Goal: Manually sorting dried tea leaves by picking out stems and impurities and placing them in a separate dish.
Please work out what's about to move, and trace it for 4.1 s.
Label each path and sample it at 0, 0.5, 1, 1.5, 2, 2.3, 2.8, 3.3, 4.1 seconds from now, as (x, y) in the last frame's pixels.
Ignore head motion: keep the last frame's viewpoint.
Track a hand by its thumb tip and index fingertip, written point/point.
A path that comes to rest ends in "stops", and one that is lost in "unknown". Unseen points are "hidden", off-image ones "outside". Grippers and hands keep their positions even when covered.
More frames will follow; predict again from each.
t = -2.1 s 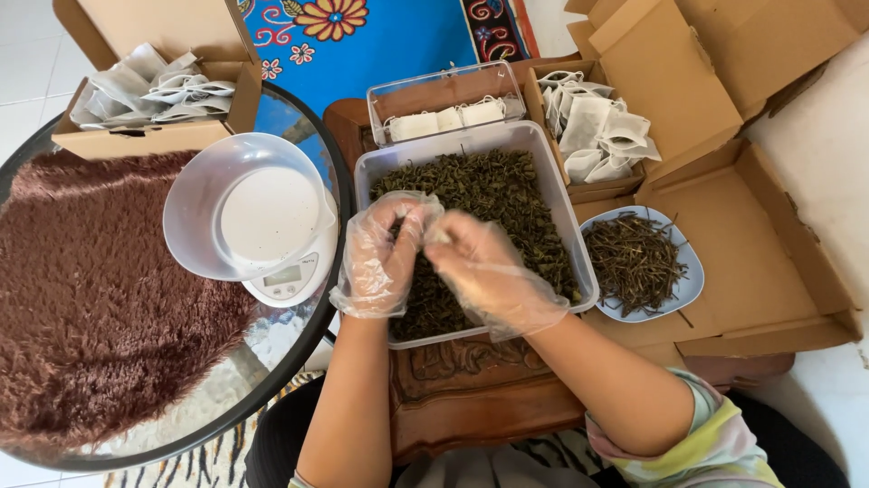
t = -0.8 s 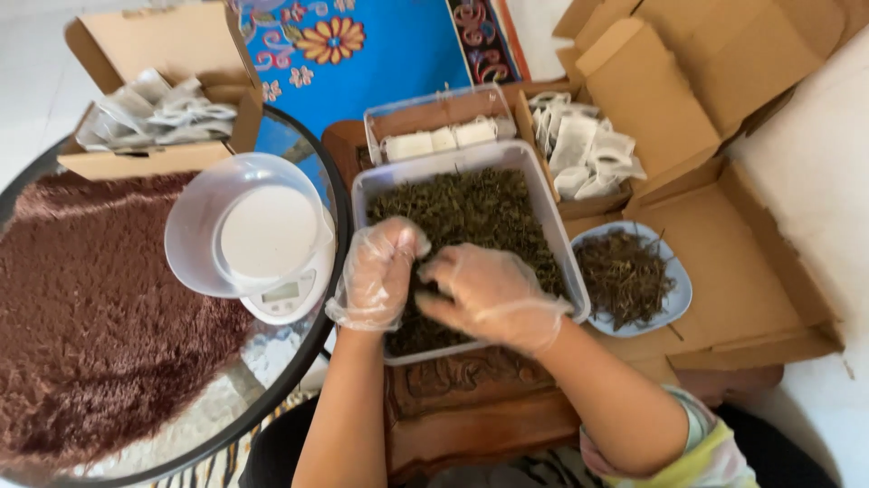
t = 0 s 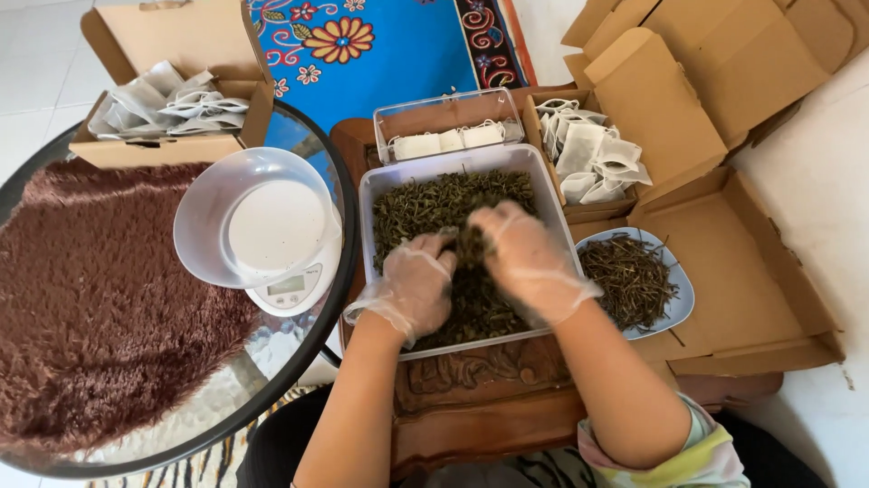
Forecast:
dried green tea leaves: (464, 255) (466, 250) (461, 251) (460, 252) (461, 253) (461, 225) (460, 230) (457, 249) (454, 251)
left hand: (436, 292)/(446, 269) (417, 292)/(425, 272) (452, 281)/(442, 261) (434, 261)/(435, 260) (431, 251)/(435, 260) (420, 242)/(428, 248) (435, 260)/(434, 261) (456, 297)/(448, 274) (453, 273)/(441, 265)
right hand: (475, 231)/(482, 213) (481, 314)/(501, 226) (471, 279)/(462, 217) (469, 241)/(469, 184) (478, 241)/(459, 188) (438, 318)/(431, 259) (459, 288)/(451, 273) (476, 243)/(445, 211) (460, 272)/(446, 234)

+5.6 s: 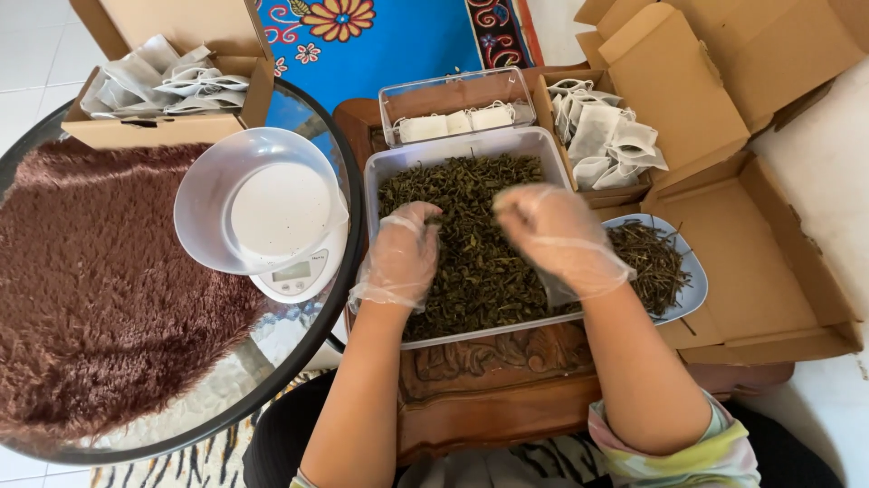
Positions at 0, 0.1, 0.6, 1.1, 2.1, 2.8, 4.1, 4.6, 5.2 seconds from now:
left hand: (432, 226)/(438, 213) (429, 224)/(439, 212) (439, 228)/(443, 220) (445, 262)/(441, 240) (454, 232)/(449, 238) (443, 220)/(445, 235) (453, 226)/(458, 230) (463, 238)/(465, 233) (457, 231)/(461, 210)
right hand: (501, 219)/(491, 207) (480, 255)/(474, 227) (492, 216)/(481, 207) (503, 218)/(492, 202) (504, 230)/(483, 217) (490, 227)/(488, 207) (483, 229)/(469, 233) (479, 230)/(469, 219) (492, 209)/(490, 203)

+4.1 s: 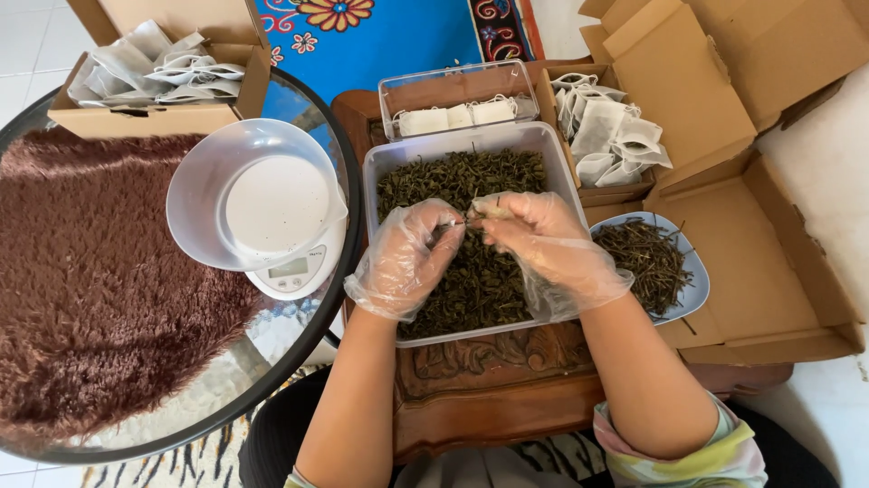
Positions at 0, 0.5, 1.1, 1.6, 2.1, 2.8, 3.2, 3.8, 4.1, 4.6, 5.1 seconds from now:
dried green tea leaves: (472, 249) (472, 249) (472, 249) (472, 249) (472, 249) (472, 249) (472, 249) (484, 242) (469, 234) (460, 249) (465, 225)
thin brown tea stem: (470, 221) (473, 224) (485, 207) (472, 215) (461, 220) (507, 197) (678, 245) hidden hidden hidden hidden
left hand: (458, 223)/(463, 228) (468, 235)/(470, 230) (462, 229)/(466, 207) (464, 233)/(466, 203) (463, 239)/(465, 209) (461, 230)/(459, 211) (477, 246)/(476, 243) (459, 288)/(470, 238) (448, 259)/(460, 238) (435, 239)/(444, 230) (412, 215)/(422, 194)
right hand: (488, 227)/(475, 231) (484, 227)/(473, 217) (498, 206)/(495, 200) (478, 226)/(468, 216) (459, 239)/(460, 222) (511, 203)/(503, 197) (689, 262)/(683, 244) (594, 258)/(598, 216) (466, 325)/(478, 239) (500, 247)/(497, 201) (403, 330)/(412, 265)

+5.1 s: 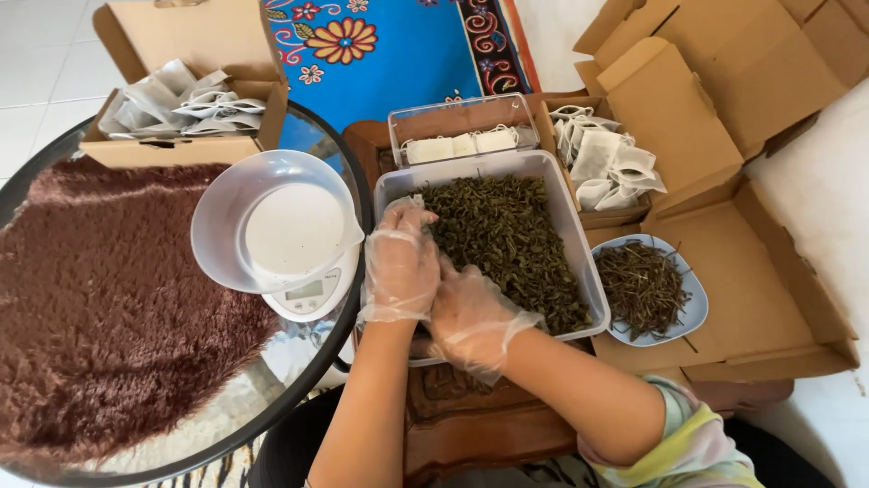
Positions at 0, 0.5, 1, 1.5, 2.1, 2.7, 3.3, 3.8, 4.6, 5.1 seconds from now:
dried green tea leaves: (483, 249) (479, 235) (484, 260) (485, 264) (484, 262) (484, 265) (482, 266) (475, 264) (477, 263) (480, 270)
left hand: (423, 239)/(433, 219) (433, 237)/(438, 228) (439, 239)/(442, 227) (465, 286)/(456, 264) (471, 290)/(463, 280) (470, 282)/(463, 285) (471, 293)/(462, 266) (469, 288)/(459, 271) (473, 289)/(462, 276) (468, 257)/(460, 244)
right hand: (417, 350)/(425, 287) (457, 317)/(456, 279) (509, 247)/(490, 200) (513, 234)/(497, 176) (548, 205)/(520, 160) (524, 210)/(508, 193) (512, 233)/(488, 219) (480, 250)/(477, 244) (472, 246)/(460, 239) (460, 248)/(450, 236)

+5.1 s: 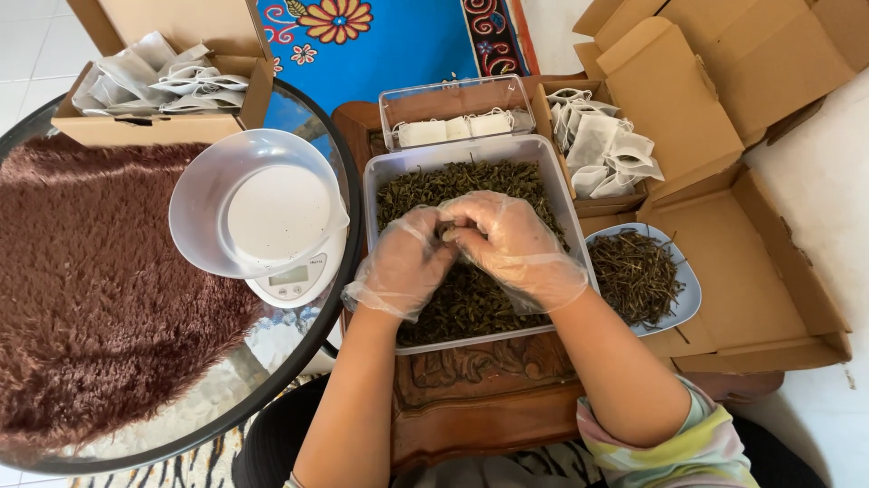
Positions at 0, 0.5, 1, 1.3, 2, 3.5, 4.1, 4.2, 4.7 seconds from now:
dried green tea leaves: (468, 268) (468, 268) (468, 268) (468, 268) (468, 268) (470, 250) stops
small bunch of tea stems: (443, 228) (462, 208) (463, 212) (460, 209) (464, 209) hidden (466, 196) (468, 198) hidden
left hand: (459, 242)/(450, 229) (446, 224)/(451, 221) (436, 229)/(442, 210) (439, 231)/(440, 210) (459, 240)/(447, 216) (457, 280)/(465, 254) (453, 235)/(440, 198) (451, 233)/(440, 198) (481, 318)/(467, 236)
right hand: (450, 232)/(440, 220) (474, 215)/(459, 186) (470, 211)/(465, 196) (472, 210)/(466, 191) (479, 219)/(460, 215) (492, 213)/(466, 214) (476, 201)/(463, 199) (480, 197)/(466, 195) (492, 180)/(476, 180)

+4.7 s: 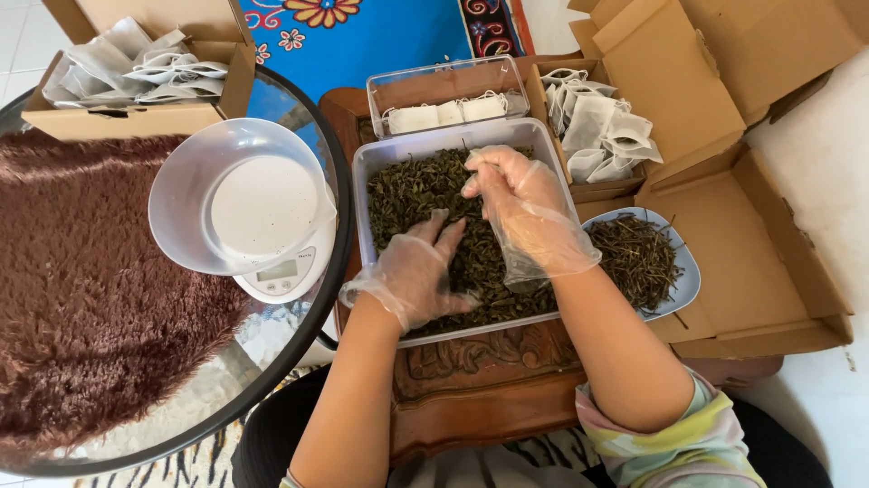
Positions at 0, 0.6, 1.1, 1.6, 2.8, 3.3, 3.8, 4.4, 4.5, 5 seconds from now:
small bunch of tea stems: hidden hidden (460, 192) (459, 193) (455, 195) (458, 195) (454, 196) (444, 210) (453, 204) (460, 195)
left hand: (477, 310)/(461, 226) (442, 273)/(457, 243) (438, 239)/(438, 202) (436, 237)/(437, 204) (436, 222)/(418, 170) (433, 219)/(431, 188) (440, 214)/(436, 200) (458, 226)/(453, 219) (459, 227)/(451, 220) (466, 277)/(462, 233)
right hand: (485, 167)/(468, 167) (475, 185)/(468, 189) (468, 197)/(453, 190) (472, 198)/(452, 194) (468, 197)/(449, 190) (466, 188)/(459, 195) (464, 197)/(442, 178) (452, 216)/(439, 213) (459, 204)/(449, 201) (467, 196)/(459, 190)

